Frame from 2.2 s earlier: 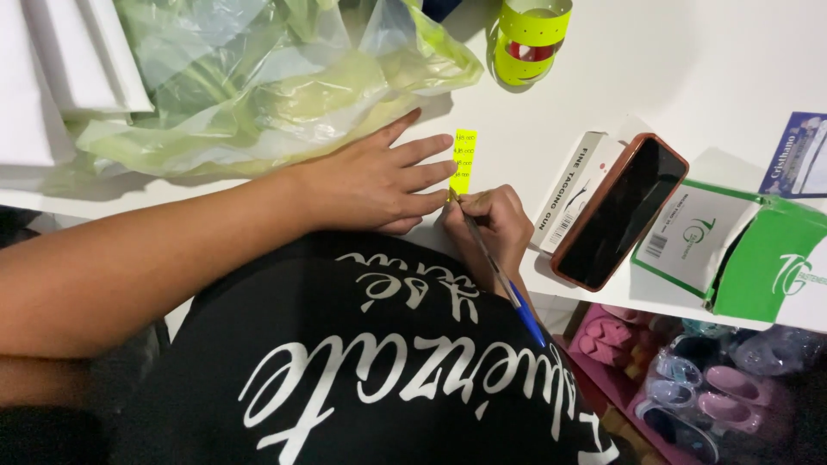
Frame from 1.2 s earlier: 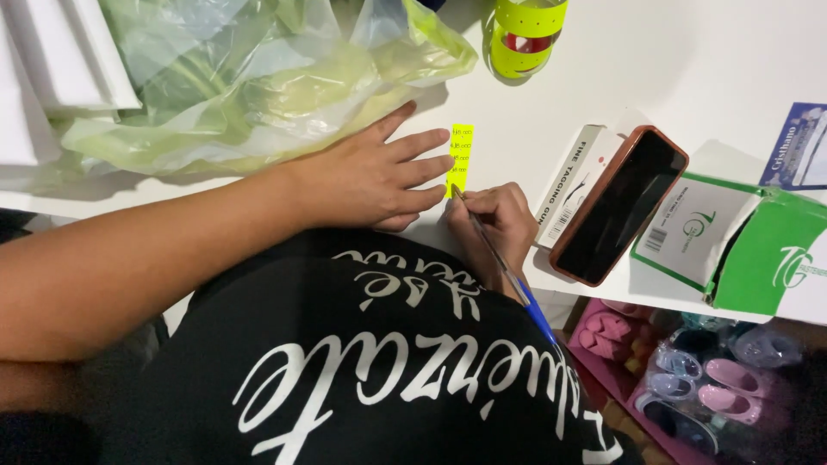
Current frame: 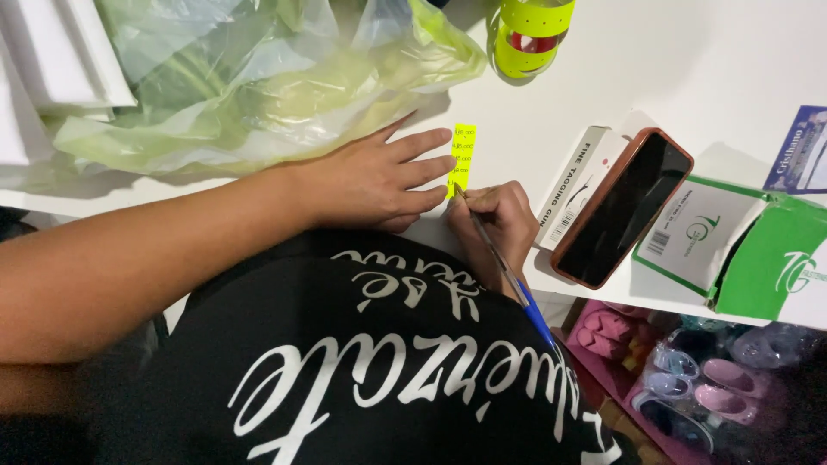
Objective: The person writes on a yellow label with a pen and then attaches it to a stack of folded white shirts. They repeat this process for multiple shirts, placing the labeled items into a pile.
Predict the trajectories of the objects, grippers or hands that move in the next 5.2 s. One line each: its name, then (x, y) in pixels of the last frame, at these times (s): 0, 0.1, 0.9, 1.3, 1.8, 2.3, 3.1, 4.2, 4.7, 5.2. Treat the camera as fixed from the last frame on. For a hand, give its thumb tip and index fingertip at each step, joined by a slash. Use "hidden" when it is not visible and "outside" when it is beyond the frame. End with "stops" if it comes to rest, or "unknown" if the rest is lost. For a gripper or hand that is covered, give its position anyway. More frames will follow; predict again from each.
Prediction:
ballpoint pen with blue cap: (507, 266) (506, 266) (508, 270) (509, 267) (510, 269) (507, 278) (498, 277) (500, 280) (499, 278) (510, 285)
right hand: (458, 197)/(472, 208) (456, 198)/(471, 209) (460, 197)/(476, 210) (465, 197)/(476, 208) (469, 198)/(477, 209) (453, 210)/(471, 216) (448, 208)/(465, 220) (455, 207)/(470, 222) (452, 207)/(468, 221) (457, 207)/(477, 226)

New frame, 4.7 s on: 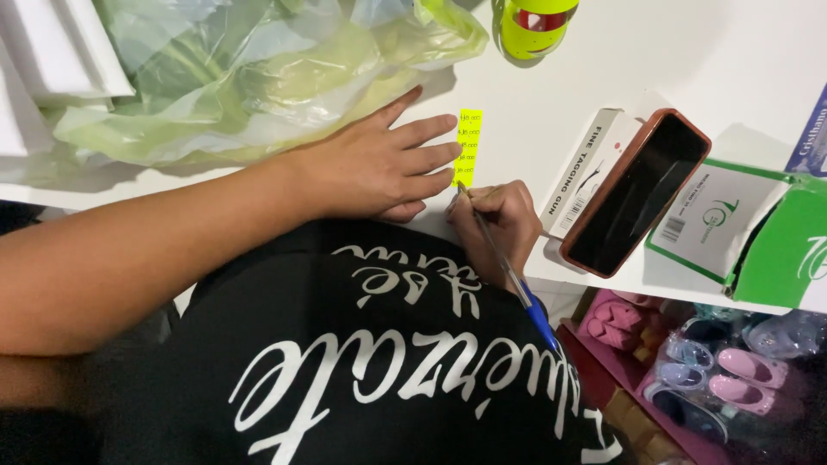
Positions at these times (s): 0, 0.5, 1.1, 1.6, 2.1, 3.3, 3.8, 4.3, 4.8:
ballpoint pen with blue cap: (508, 269) (519, 275) (517, 272) (517, 272) (522, 268) (513, 125) stops
strip of yellow labels: (467, 151) (466, 150) (465, 152) (464, 152) (465, 150) (495, 148) (426, 275) outside hidden
left hand: (427, 201)/(452, 175) (420, 205)/(440, 179) (419, 207)/(437, 180) (417, 209)/(439, 179) (420, 204)/(440, 175) (457, 175)/(474, 160) (391, 333)/(410, 305) outside unknown
right hand: (459, 197)/(475, 211) (464, 196)/(484, 216) (466, 195)/(480, 212) (466, 193)/(479, 210) (469, 195)/(477, 211) (512, 210)/(524, 186) (430, 270)/(462, 230) outside unknown

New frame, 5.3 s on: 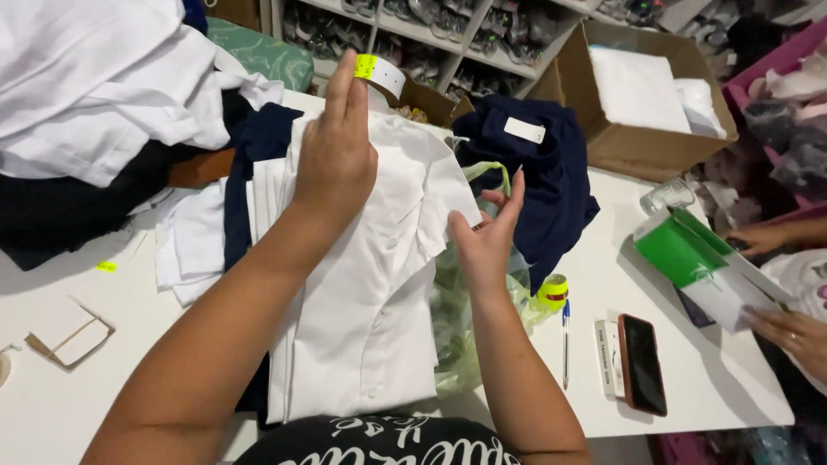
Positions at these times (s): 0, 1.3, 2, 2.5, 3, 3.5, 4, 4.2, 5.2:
strip of yellow labels: (370, 68) (412, 157) (323, 161) (321, 157) (315, 143) (355, 139) (144, 269) (130, 290) (379, 330)
folded white shirt: (368, 271) (361, 274) (359, 272) (359, 276) (364, 279) (361, 278) (360, 274) (444, 255) (497, 263)
small yellow price sticker: hidden hidden (363, 222) (361, 215) (356, 197) hidden hidden hidden hidden
left hand: (347, 136)/(367, 83) (384, 200)/(404, 161) (347, 208)/(307, 160) (345, 216)/(314, 171) (353, 197)/(309, 148) (385, 208)/(346, 143) (218, 316)/(142, 292) (203, 333)/(141, 302) (388, 342)/(389, 339)
right hand: (458, 214)/(521, 174) (424, 209)/(470, 144) (372, 226)/(372, 220) (368, 218)/(383, 221) (375, 247)/(393, 237) (401, 252)/(422, 205) (333, 414)/(319, 383) (505, 328)/(505, 305) (410, 329)/(395, 313)

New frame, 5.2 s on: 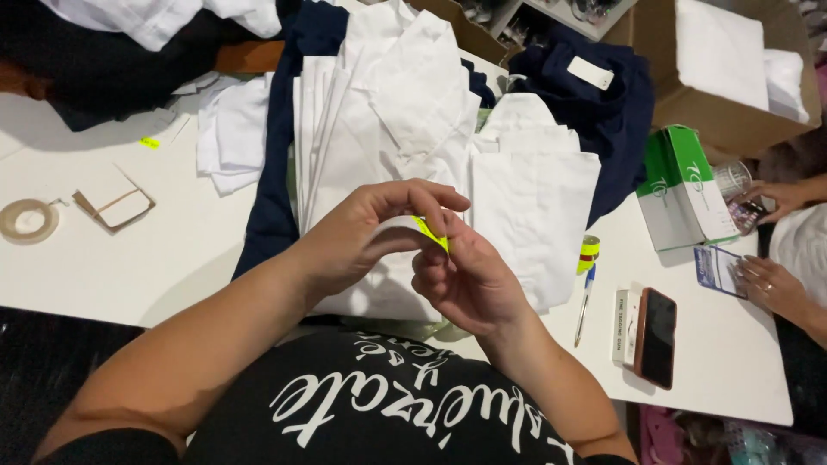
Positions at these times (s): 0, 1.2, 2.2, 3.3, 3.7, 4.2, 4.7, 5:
strip of yellow labels: (425, 230) (421, 216) (314, 109) (351, 97) (338, 96) (380, 112) (377, 116) (375, 118)
folded white shirt: (394, 161) (394, 161) (394, 161) (405, 167) (393, 177) (392, 186) (402, 187) (395, 189)
left hand: (437, 237)/(441, 232) (433, 208)/(419, 221) (331, 103)/(317, 87) (357, 101)/(366, 53) (347, 106)/(335, 42) (373, 116)/(379, 57) (389, 135)/(401, 72) (381, 136)/(402, 72)
right hand: (454, 238)/(437, 224) (413, 259)/(432, 222) (419, 148)/(511, 79) (452, 145)/(437, 117) (404, 115)/(431, 33) (431, 154)/(469, 100) (431, 157)/(434, 137) (421, 154)/(448, 149)

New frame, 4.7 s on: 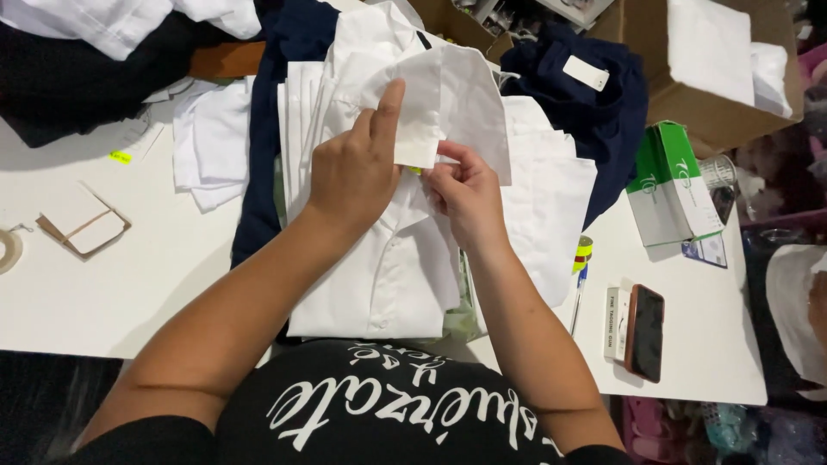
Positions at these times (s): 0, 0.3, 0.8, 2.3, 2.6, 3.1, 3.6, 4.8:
strip of yellow labels: (373, 134) (370, 136) (367, 139) (254, 319) (301, 327) (301, 272) (430, 248) (389, 226)
folded white shirt: (401, 207) (394, 209) (399, 196) (383, 206) (393, 212) (531, 190) (549, 198) (549, 198)
small yellow price sticker: (415, 169) (418, 167) (423, 163) (416, 154) (433, 155) hidden hidden hidden
left hand: (383, 147)/(396, 85) (375, 149)/(397, 84) (384, 139)/(377, 118) (290, 325)/(291, 305) (338, 331)/(333, 328) (325, 271)/(338, 258) (442, 257)/(453, 193) (364, 224)/(376, 221)
right hand: (428, 171)/(430, 148) (418, 167)/(445, 161) (501, 173)/(554, 160) (451, 320)/(453, 312) (466, 319)/(467, 314) (592, 278)/(601, 255) (554, 299)/(565, 290) (441, 284)/(431, 280)

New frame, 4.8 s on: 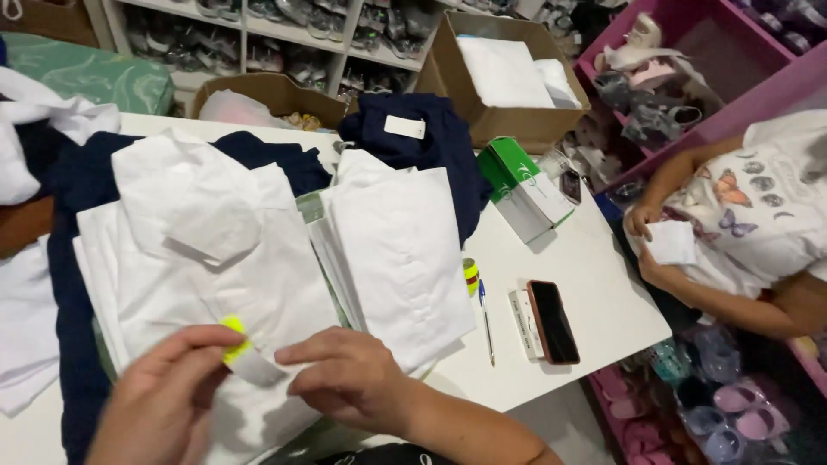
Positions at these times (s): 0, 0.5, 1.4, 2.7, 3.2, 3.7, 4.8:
strip of yellow labels: (240, 346) (92, 123) hidden (179, 258) (191, 253) (49, 219) outside
folded white shirt: (220, 291) (239, 299) (238, 298) (242, 311) (247, 306) (217, 314) (209, 311)
left hand: (222, 348)/(236, 339) (211, 180)/(114, 125) (186, 207)/(186, 214) (210, 269)/(206, 274) (227, 266)/(217, 274) (137, 247)/(100, 214) outside
right hand: (301, 390)/(292, 389) (235, 235)/(258, 164) (282, 240)/(259, 232) (232, 278)/(256, 259) (233, 266)/(260, 252) (352, 241)/(375, 230) (270, 430)/(235, 412)

